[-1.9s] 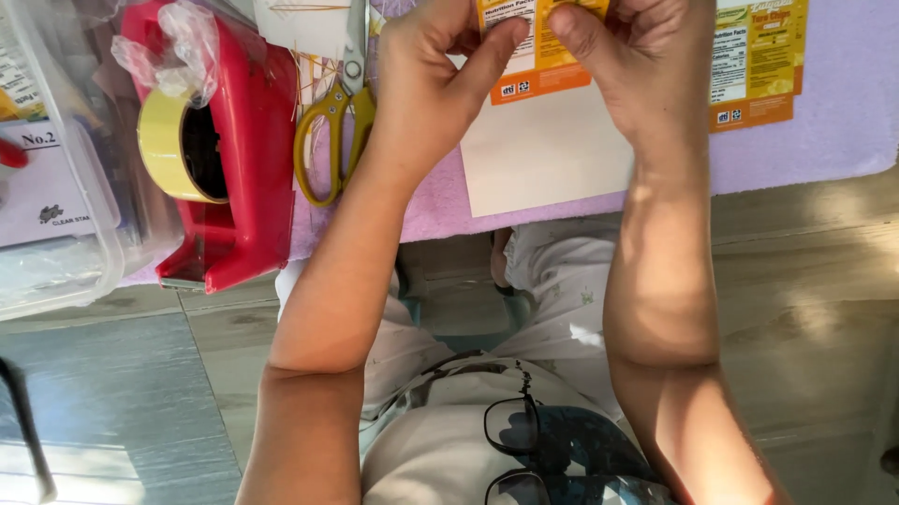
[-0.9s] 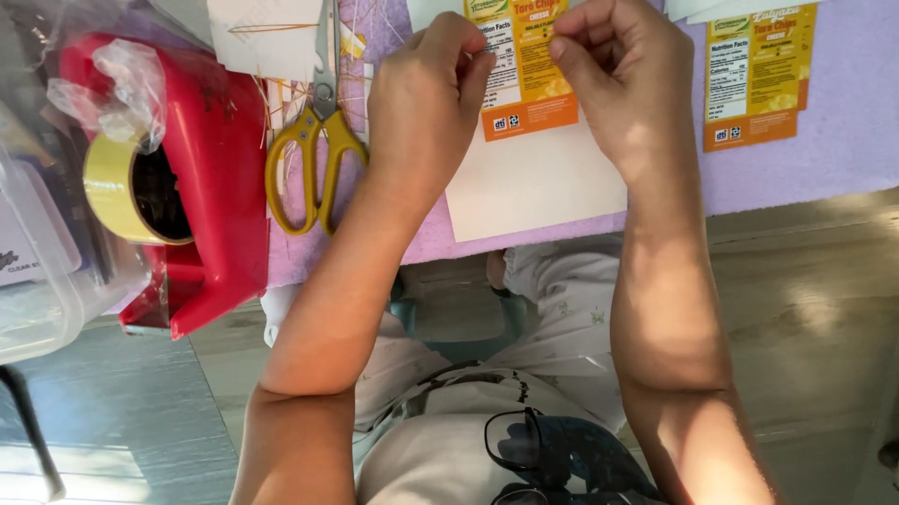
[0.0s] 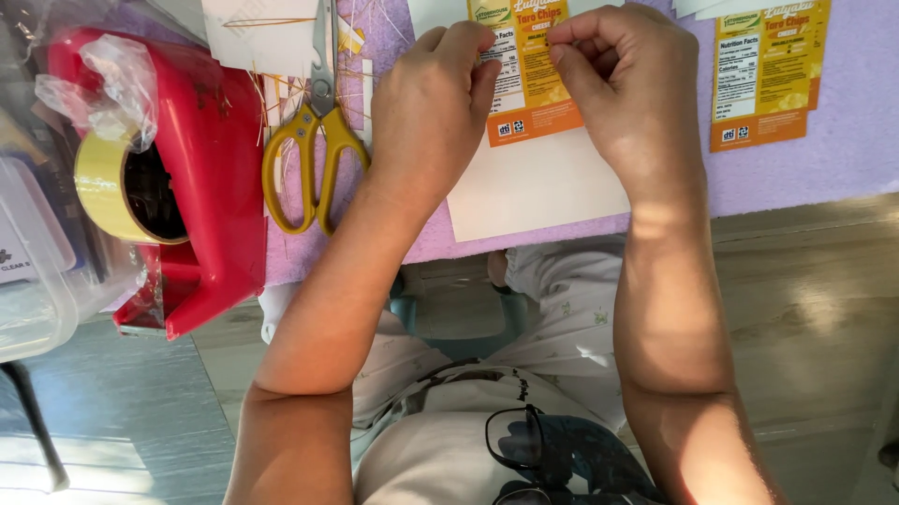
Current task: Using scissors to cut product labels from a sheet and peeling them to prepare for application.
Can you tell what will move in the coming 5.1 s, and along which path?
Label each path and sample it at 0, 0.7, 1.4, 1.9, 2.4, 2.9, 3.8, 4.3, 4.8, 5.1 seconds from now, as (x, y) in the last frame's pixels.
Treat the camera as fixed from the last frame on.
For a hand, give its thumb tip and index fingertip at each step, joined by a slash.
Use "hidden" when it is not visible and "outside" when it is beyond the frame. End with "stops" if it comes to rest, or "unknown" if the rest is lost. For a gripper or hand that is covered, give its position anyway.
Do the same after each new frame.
yellow-orange product label: (525, 65) (524, 68) (531, 41) (508, 70) (510, 74) (523, 63) (541, 70) (553, 31) hidden hidden
white paper sheet: (531, 151) (531, 151) (531, 151) (531, 151) (531, 151) (526, 150) (535, 143) (540, 120) hidden hidden
left hand: (484, 67)/(482, 45) (455, 76)/(471, 9) (492, 110)/(500, 67) (498, 237)/(508, 243) (437, 59)/(428, 74) (450, 108)/(422, 117) (456, 96)/(430, 53) (387, 59)/(402, 45) (425, 78)/(420, 20) (443, 86)/(440, 31)
right hand: (562, 47)/(547, 44) (575, 31)/(564, 5) unknown

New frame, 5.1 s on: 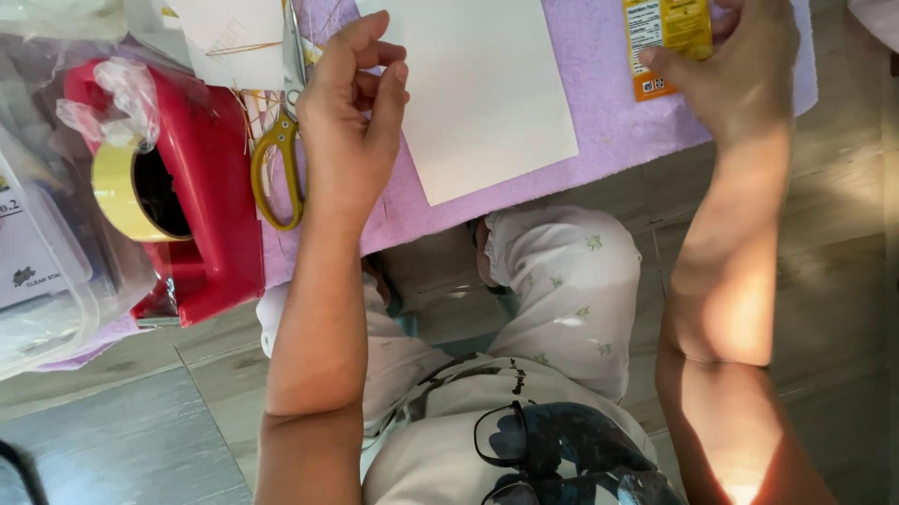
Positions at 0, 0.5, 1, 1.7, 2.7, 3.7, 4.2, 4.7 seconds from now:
yellow-orange product label: (669, 39) (707, 86) (676, 40) (694, 77) (435, 91) (409, 65) (440, 32) (435, 25)
yellow-handled scissors: (285, 129) (285, 129) (285, 129) (285, 129) (285, 129) (285, 129) (317, 125) (300, 122)
left hand: (392, 70)/(381, 23) (393, 76)/(386, 32) (398, 85)/(391, 40) (386, 84)/(377, 36) (377, 69)/(385, 59) (308, 54)/(323, 63) (317, 159)/(285, 149) (301, 159)/(275, 132)
right hand: (644, 55)/(704, 20) (714, 94)/(711, 101) (668, 43)/(689, 13) (710, 73)/(705, 82) (515, 77)/(491, 100) (471, 71)/(452, 46) (388, 28)/(391, 25) (386, 14)/(388, 13)

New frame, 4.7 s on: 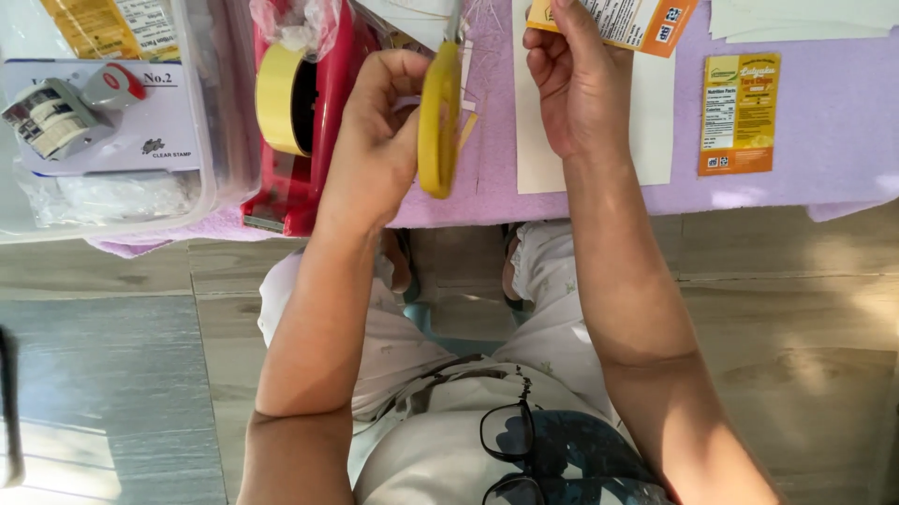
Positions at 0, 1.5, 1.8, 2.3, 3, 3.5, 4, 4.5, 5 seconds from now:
yellow-orange product label: (618, 18) (639, 7) (633, 11) (623, 10) (619, 8) (617, 4) (590, 11) (589, 11) (569, 17)
yellow-handled scissors: (444, 77) (490, 114) (490, 110) (487, 106) (482, 106) (482, 105) (470, 96) (470, 94) (460, 86)
left hand: (449, 108)/(435, 76) (472, 159)/(472, 67) (481, 151)/(474, 64) (477, 149)/(470, 64) (471, 146)/(474, 68) (475, 148)/(476, 80) (476, 132)/(459, 63) (466, 139)/(459, 70) (474, 116)/(453, 62)
right hand: (560, 0)/(555, 2) outside outside outside outside outside (509, 17)/outside (509, 12)/outside (491, 29)/(502, 13)

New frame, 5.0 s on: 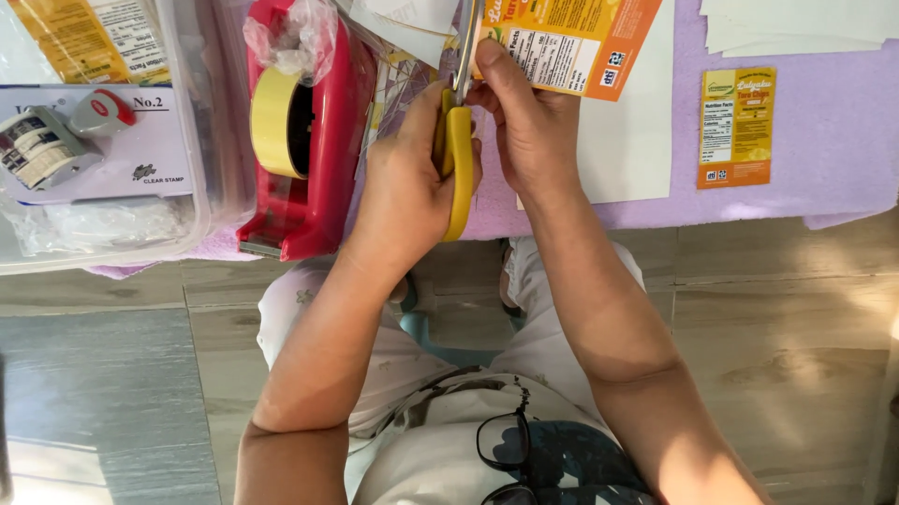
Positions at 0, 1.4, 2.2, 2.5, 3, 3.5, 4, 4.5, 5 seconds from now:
yellow-orange product label: (567, 39) (599, 42) (617, 126) stops
yellow-handled scissors: (458, 109) (438, 107) stops
left hand: (473, 139)/(451, 85) (512, 41)/(515, 41) (569, 68)/(583, 73) (571, 81)/(587, 85) (576, 78)/(584, 85) (572, 77)/(583, 88) (576, 80)/(587, 90) (570, 77)/(578, 86) (576, 72)/(582, 91)
right hand: (488, 52)/(499, 34) (758, 47)/outside (586, 72)/(596, 69) (582, 80)/(590, 72) stops

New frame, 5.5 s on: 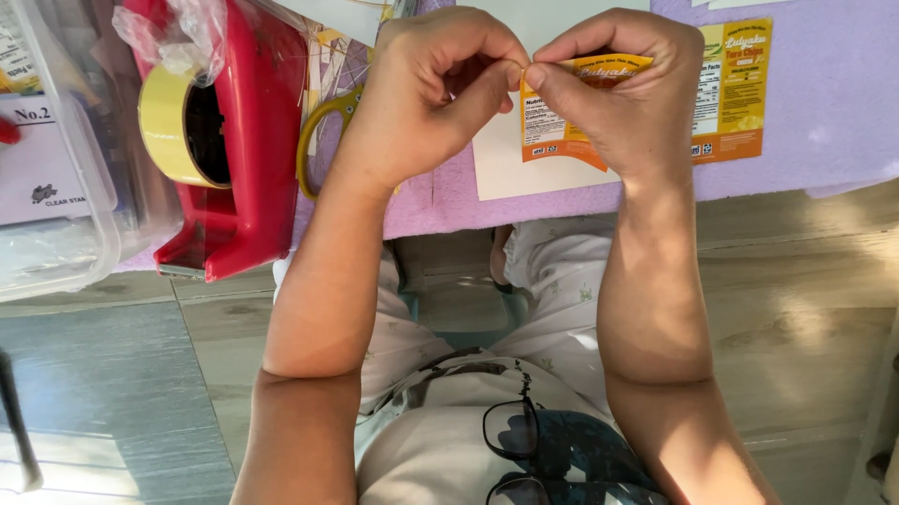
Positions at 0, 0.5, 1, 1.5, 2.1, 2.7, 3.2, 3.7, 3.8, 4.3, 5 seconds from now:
yellow-orange product label: (576, 109) (571, 108) (536, 13) (525, 19) (532, 21) (571, 54) (582, 27) (574, 23) (575, 25) (576, 28) (562, 30)
left hand: (510, 62)/(520, 82) (502, 63)/(507, 78) (541, 58)/(523, 72) (495, 38)/(489, 55) (473, 9)/outside (533, 53)/(538, 45) (525, 34)/outside (515, 28)/(510, 13) (513, 29)/(513, 14) (517, 29)/(519, 8) (501, 20)/outside
right hand: (528, 61)/(541, 62) (530, 59)/(541, 57) (535, 67)/(558, 14) (529, 29)/(528, 18) (553, 29)/(547, 17) (582, 43)/(590, 30) (591, 22)/(590, 17) (576, 14)/(592, 13) (574, 14)/(586, 16) (577, 14)/(581, 19) (607, 6)/outside

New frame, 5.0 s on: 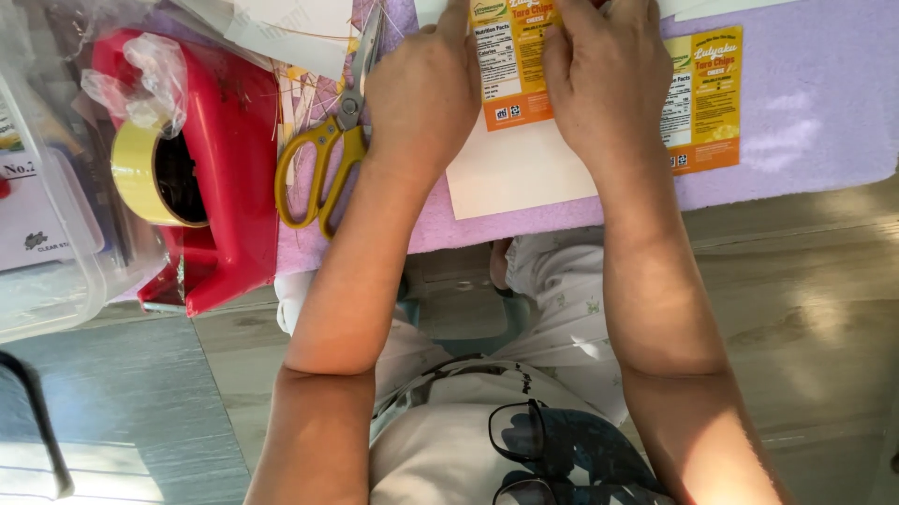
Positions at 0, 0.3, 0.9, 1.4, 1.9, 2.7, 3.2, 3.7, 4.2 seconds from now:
yellow-orange product label: (515, 59) (521, 55) (507, 48) (491, 80) (508, 101) (499, 107) (494, 101) hidden hidden
white paper sheet: (520, 147) (520, 147) (520, 147) (520, 147) (520, 147) (500, 164) (489, 139) hidden hidden
left hand: (466, 44)/(460, 7) (441, 112)/(479, 92) (498, 150)/(500, 161) (308, 29)/(314, 26) (406, 93)/(392, 60) (386, 104)/(383, 100) (398, 102)/(384, 73) (432, 120)/(440, 76) (449, 131)/(460, 88)
right hand: (567, 27)/(559, 5) (559, 15)/(517, 18) outside/(516, 25) (465, 123)/(490, 13) (499, 216)/(504, 157) (494, 215)/(469, 165) (537, 175)/(490, 154) unknown

